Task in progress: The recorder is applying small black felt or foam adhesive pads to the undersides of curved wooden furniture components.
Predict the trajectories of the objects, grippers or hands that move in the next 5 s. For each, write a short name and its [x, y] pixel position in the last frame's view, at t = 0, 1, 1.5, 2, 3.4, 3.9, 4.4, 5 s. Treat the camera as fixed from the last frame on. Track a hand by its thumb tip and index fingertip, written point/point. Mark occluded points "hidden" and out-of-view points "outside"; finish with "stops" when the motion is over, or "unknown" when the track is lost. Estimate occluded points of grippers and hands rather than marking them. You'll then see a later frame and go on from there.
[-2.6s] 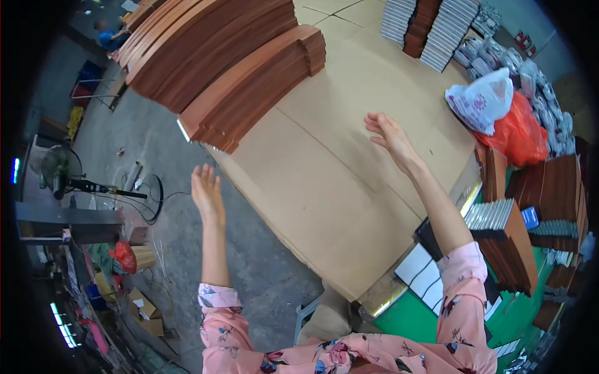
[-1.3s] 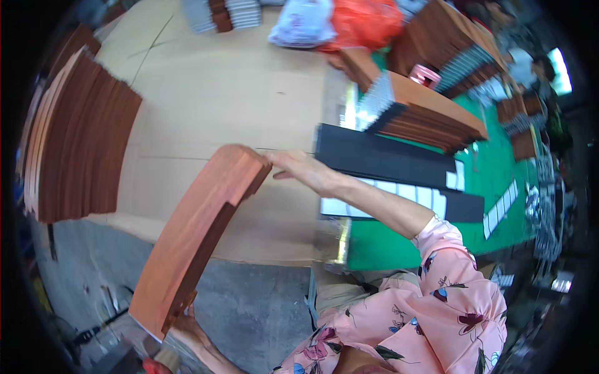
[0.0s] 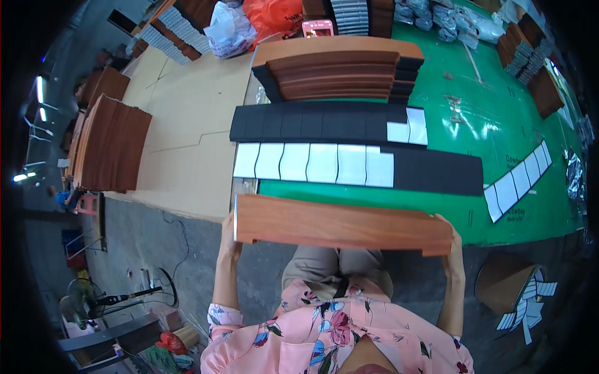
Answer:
stack of curved wooden boards: [342, 225] [354, 224] [352, 205] [350, 203] [342, 217] stops
curved wooden board: [342, 224] [344, 223] [347, 208] [346, 204] [348, 241] [318, 258] [342, 232] [349, 240]
left hand: [241, 212]/[250, 210] [268, 191]/[280, 187] [267, 202]/[271, 195] [263, 203]/[270, 198] [235, 237]/[229, 220] [211, 232]/[217, 217] [232, 247]/[224, 217] [222, 244]/[230, 220]
right hand: [443, 226]/[434, 216] [447, 212]/[445, 207] [446, 210]/[446, 200] [449, 206]/[446, 197] [435, 251]/[448, 229] [464, 237]/[464, 220] [489, 208]/[481, 193] [388, 161]/[388, 152]

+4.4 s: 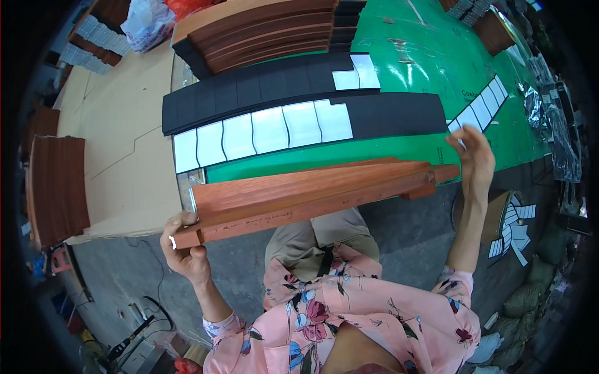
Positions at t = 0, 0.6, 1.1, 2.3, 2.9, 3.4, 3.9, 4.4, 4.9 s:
curved wooden board: [316, 200] [324, 211] [322, 216] [255, 211] [235, 230] [240, 225] [228, 234] [244, 221] [306, 210]
small black foam pad: hidden hidden [334, 110] [216, 230] [197, 224] [197, 224] [197, 224] [207, 214] [196, 226]
left hand: [196, 255]/[177, 222] [185, 255]/[185, 222] [191, 254]/[188, 222] [211, 228]/[194, 208] stops
right hand: [469, 141]/[456, 128] [343, 113]/[341, 104] [345, 113]/[344, 111] [228, 231]/[213, 217] [208, 232]/[197, 217] unknown

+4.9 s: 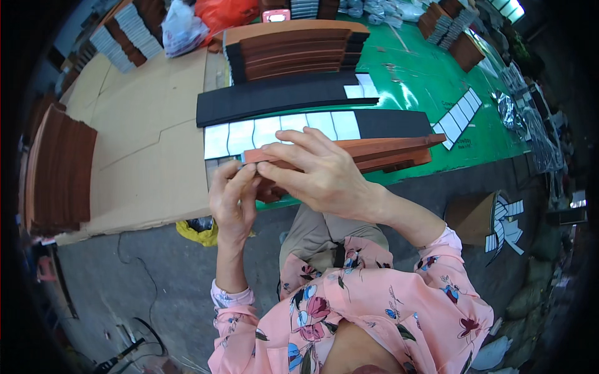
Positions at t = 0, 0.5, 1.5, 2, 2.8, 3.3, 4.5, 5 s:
curved wooden board: [356, 150] [364, 149] [373, 150] [386, 145] [373, 157] [373, 156] [377, 159] [384, 157]
small black foam pad: [263, 165] [256, 169] [258, 169] [288, 154] [282, 163] [282, 161] [293, 160] [298, 159]
small black foam pad: hidden hidden [344, 77] [426, 93] [431, 139] [429, 138] [434, 139] [434, 140]
left hand: [254, 179]/[251, 167] [359, 180]/[362, 166] [389, 161]/[390, 150] [395, 153]/[401, 140] [421, 149]/[420, 136] [422, 149]/[420, 137] [423, 149]/[426, 135] [420, 148]/[429, 138]
right hand: [284, 185]/[270, 166] [393, 85]/[391, 83] [352, 80]/[347, 78] [429, 92]/[419, 88] [439, 145]/[438, 133] [437, 144]/[438, 133] [441, 145]/[439, 130] [437, 149]/[439, 132]

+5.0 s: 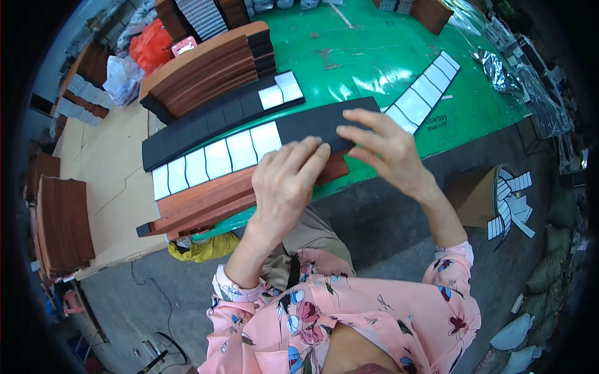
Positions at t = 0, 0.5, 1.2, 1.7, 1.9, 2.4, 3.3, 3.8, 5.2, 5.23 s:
curved wooden board: [248, 194] [240, 198] [230, 198] [169, 79] [186, 50] [193, 53] stops
curved wooden board: [239, 182] [239, 182] [239, 182] [239, 182] [239, 182] [239, 182] [239, 182] [241, 193] [253, 185] [253, 185]
small black foam pad: hidden hidden hidden hidden hidden hidden hidden [270, 85] [372, 160] [367, 162]
left hand: [317, 162]/[324, 148] [323, 170]/[334, 144] [144, 245]/[153, 230] [114, 138]/[115, 127] [135, 96]/[132, 89] [145, 96]/[140, 90] [152, 161]/[151, 143] [239, 218]/[234, 200] [177, 226]/[165, 215] [175, 232]/[163, 221]
right hand: [354, 153]/[346, 132] [352, 160]/[340, 138] [360, 121]/[349, 138] [302, 36]/[304, 19] [281, 19]/[284, 8] [274, 26]/[278, 17] [286, 67]/[287, 58] [278, 88]/[276, 84] [374, 165]/[366, 153] [371, 169]/[364, 156]

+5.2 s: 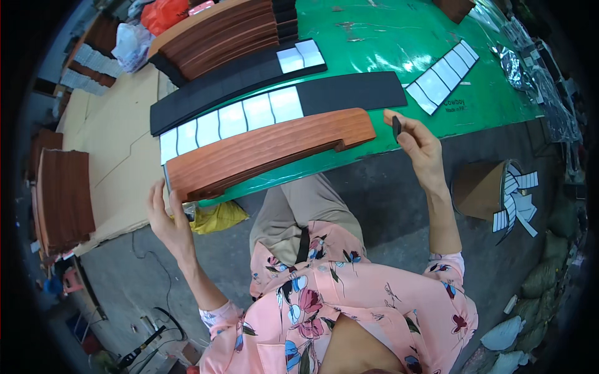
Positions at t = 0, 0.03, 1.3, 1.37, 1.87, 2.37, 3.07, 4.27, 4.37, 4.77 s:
curved wooden board: [270, 147] [270, 147] [266, 161] [267, 161] [265, 162] [262, 163] [262, 164] [273, 152] [278, 153] [284, 166]
small black foam pad: [397, 127] [392, 129] [388, 111] [379, 115] [358, 120] [355, 121] [364, 119] [383, 115] [384, 115] [366, 116]
left hand: [185, 189]/[172, 176] [181, 196]/[169, 185] [348, 134]/[342, 113] [348, 133]/[343, 114] unknown
right hand: [399, 132]/[391, 119] [396, 135]/[388, 122] [393, 118]/[390, 100] [387, 123]/[385, 104] [375, 123]/[370, 108] [372, 123]/[368, 108] [382, 124]/[376, 105] [393, 119]/[389, 100] [391, 119]/[385, 104] [377, 68]/[371, 60]

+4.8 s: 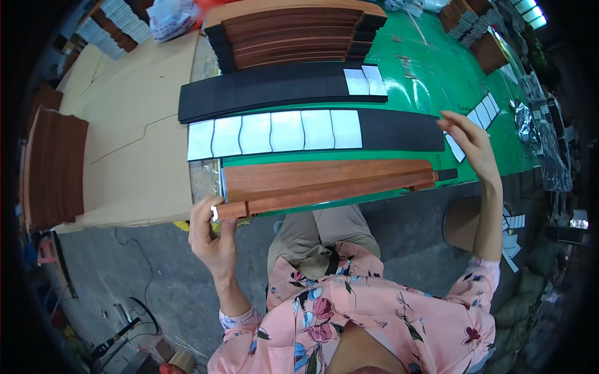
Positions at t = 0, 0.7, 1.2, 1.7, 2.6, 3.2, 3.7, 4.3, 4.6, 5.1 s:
curved wooden board: [332, 191] [339, 207] stops
small black foam pad: [447, 174] [445, 179] [441, 186] [441, 185] [444, 183] stops
black foam pad sheet with white backing half exposed: [318, 130] [317, 141] [323, 138] [319, 135] [318, 139] [316, 145] stops
left hand: [231, 213]/[218, 201] [206, 247]/[200, 217] [199, 241]/[195, 218] [202, 240]/[195, 215] stops
right hand: [451, 127]/[443, 115] [374, 151]/[360, 148] [370, 147]/[360, 144] [373, 149]/[362, 142] [370, 156]/[365, 143] [370, 157]/[366, 148] [365, 157]/[366, 146] stops

